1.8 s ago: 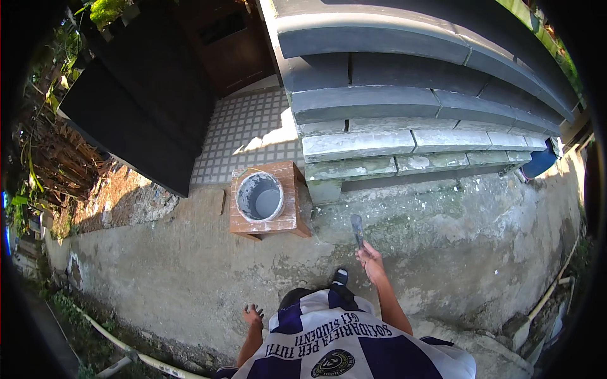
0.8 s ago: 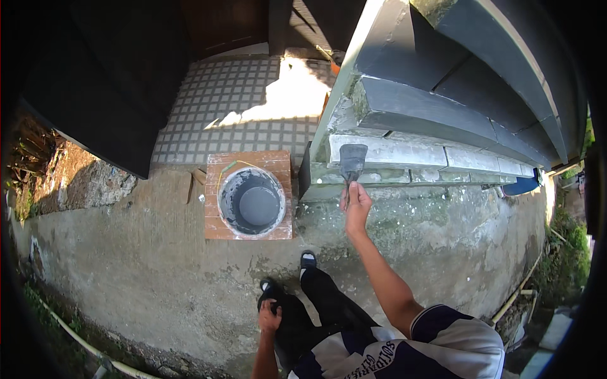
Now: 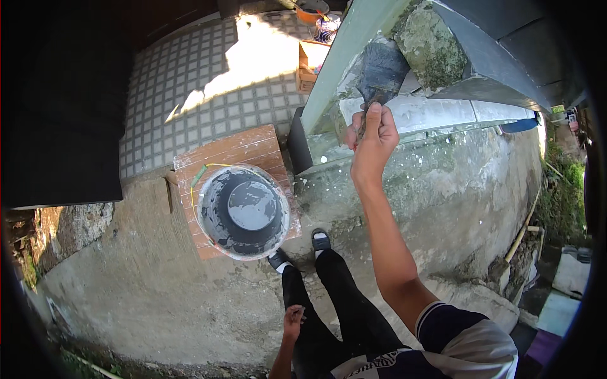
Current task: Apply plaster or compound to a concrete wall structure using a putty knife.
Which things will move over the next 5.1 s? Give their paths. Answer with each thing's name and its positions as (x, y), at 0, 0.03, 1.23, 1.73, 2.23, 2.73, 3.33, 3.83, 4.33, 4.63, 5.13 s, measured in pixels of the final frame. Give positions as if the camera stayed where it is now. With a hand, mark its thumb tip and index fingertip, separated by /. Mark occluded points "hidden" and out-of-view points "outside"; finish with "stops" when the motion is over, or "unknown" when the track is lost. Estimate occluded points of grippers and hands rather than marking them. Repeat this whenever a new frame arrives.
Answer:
wide paint brush coated in grey: (381, 81) (381, 81) (372, 107) (372, 100) (355, 114) (368, 102) (397, 120) (342, 104) (362, 118) (348, 92) (363, 84)
left hand: (302, 310)/(301, 307) (302, 312)/(301, 309) (307, 316)/(305, 315) (305, 318)/(302, 315) (305, 314)/(303, 312) (288, 309)/(286, 308) (249, 320)/(249, 319) (245, 318)/(247, 318) (272, 326)/(272, 322) (249, 323)/(249, 315) (223, 310)/(225, 305)
right hand: (377, 107)/(366, 115) (374, 110)/(362, 119) (368, 132)/(363, 149) (367, 127)/(363, 146) (363, 124)/(354, 135) (378, 116)/(367, 124) (394, 139)/(386, 144) (341, 130)/(336, 133) (354, 138)/(353, 142) (340, 107)/(338, 116) (356, 100)/(357, 110)

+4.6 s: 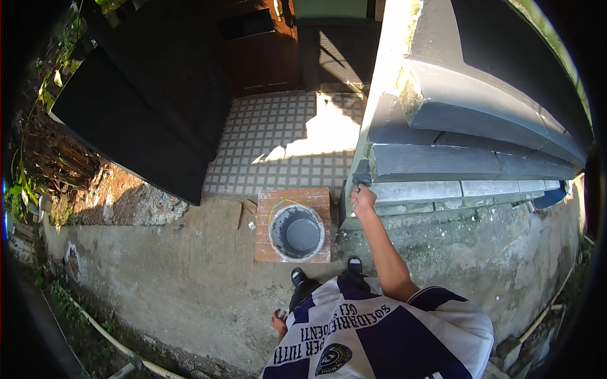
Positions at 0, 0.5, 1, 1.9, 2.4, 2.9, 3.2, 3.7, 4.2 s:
wide paint brush coated in grey: (361, 177) (362, 175) (359, 178) (358, 181) (361, 175) (369, 191) (372, 185) (367, 185) (377, 187)
left hand: (272, 312)/(273, 309) (258, 297)/(260, 295) (260, 291)/(261, 289) (265, 288)/(267, 287) (264, 285)/(267, 285) (262, 281)/(264, 278) (263, 286)/(265, 284) (271, 288)/(273, 288) (278, 290)/(281, 289)
right hand: (356, 185)/(354, 189) (358, 182)/(358, 187) (364, 190)/(358, 190) (357, 190)/(355, 198) (365, 185)/(361, 195) (365, 194)/(363, 204) (376, 187)/(371, 198) (372, 190)/(370, 197) (376, 192)/(372, 199)

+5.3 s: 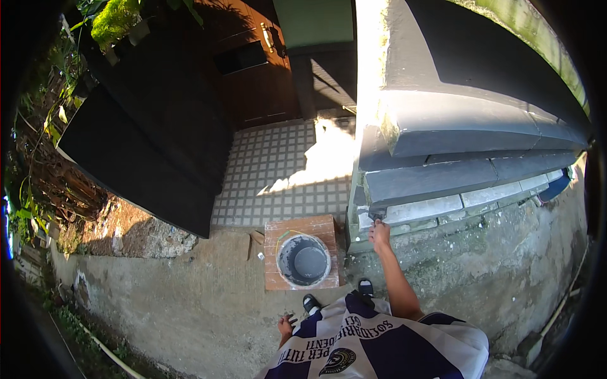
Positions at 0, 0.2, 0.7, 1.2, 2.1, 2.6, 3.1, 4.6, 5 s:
wide paint brush coated in grey: (377, 214) (374, 207) (372, 217) (394, 210) (388, 209) (369, 209) (363, 214) (382, 207) (376, 214)
left hand: (286, 315)/(289, 314) (284, 314)/(288, 312) (286, 313)/(289, 312) (286, 320)/(289, 318) (277, 321)/(281, 320) (281, 318)/(285, 319) (287, 318)/(291, 318) (280, 322)/(284, 321) (275, 325)/(279, 324)
right hand: (377, 215)/(372, 221) (376, 209)/(371, 216) (373, 221)/(369, 230) (389, 213)/(386, 215) (387, 214)/(382, 218) (372, 213)/(369, 222) (370, 218)/(367, 227) (384, 210)/(377, 217) (379, 218)/(373, 226)

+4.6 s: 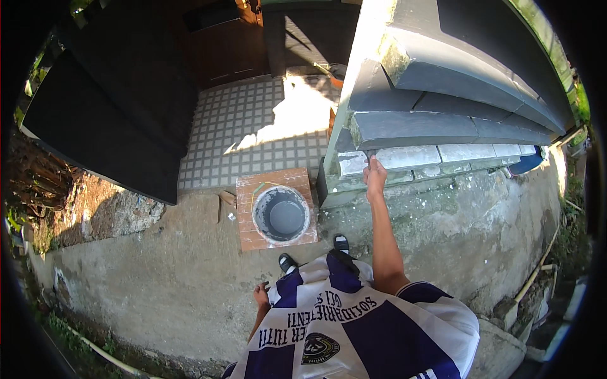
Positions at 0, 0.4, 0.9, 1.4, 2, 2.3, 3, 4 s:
left hand: (262, 282)/(266, 281) (257, 286)/(262, 284) (264, 282)/(268, 281) (300, 280)/(302, 282) (319, 293)/(319, 293) (320, 294)/(320, 295) (315, 296)/(315, 297) (311, 292)/(311, 294)
right hand: (372, 157)/(364, 164) (364, 167)/(358, 175) (367, 177)/(373, 168) (369, 168)/(373, 155) (378, 174)/(376, 162) (371, 167)/(370, 156) stops

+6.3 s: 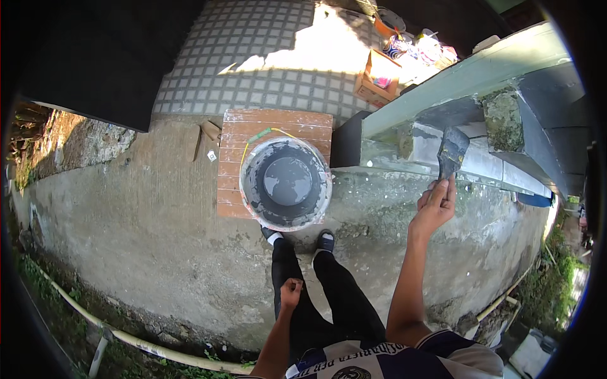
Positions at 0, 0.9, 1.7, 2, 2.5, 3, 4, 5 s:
wide paint brush coated in grey: (451, 156) (479, 148) (446, 162) (418, 208) (406, 231) (396, 256) (343, 249) (277, 195)
left hand: (300, 282)/(300, 283) (298, 283)/(298, 284) (295, 280)/(295, 282) (284, 278)/(285, 280) (254, 309)/(257, 305) (231, 299)/(233, 291) (214, 270)/(218, 262) (261, 230)/(269, 225)
right hand: (443, 181)/(448, 173) (482, 163)/(469, 156) (448, 182)/(437, 188) (425, 227)/(415, 233) (415, 253)/(406, 258) (400, 273)/(392, 277) (354, 265)/(357, 258) (279, 195)/(284, 191)

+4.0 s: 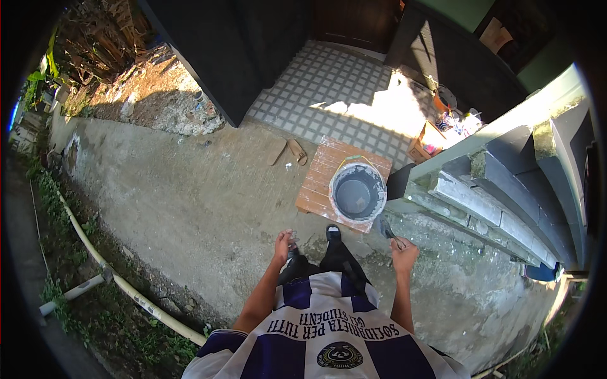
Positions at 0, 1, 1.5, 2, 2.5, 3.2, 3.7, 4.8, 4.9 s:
wide paint brush coated in grey: (388, 231) (346, 200) (364, 196) (350, 206) (353, 207) (361, 208) (357, 205) (345, 198) (348, 202)
left hand: (289, 234)/(291, 231) (328, 220)/(332, 221) (330, 216)/(335, 221) (338, 224)/(337, 224) (340, 224)/(338, 223) stops
right hand: (392, 242)/(394, 240) (348, 200)/(351, 200) (363, 197)/(366, 197) (347, 189)/(352, 192) (347, 195)/(352, 197) (365, 213)/(365, 211) (359, 211)/(357, 209) (353, 190)/(353, 194) (352, 193)/(353, 196)

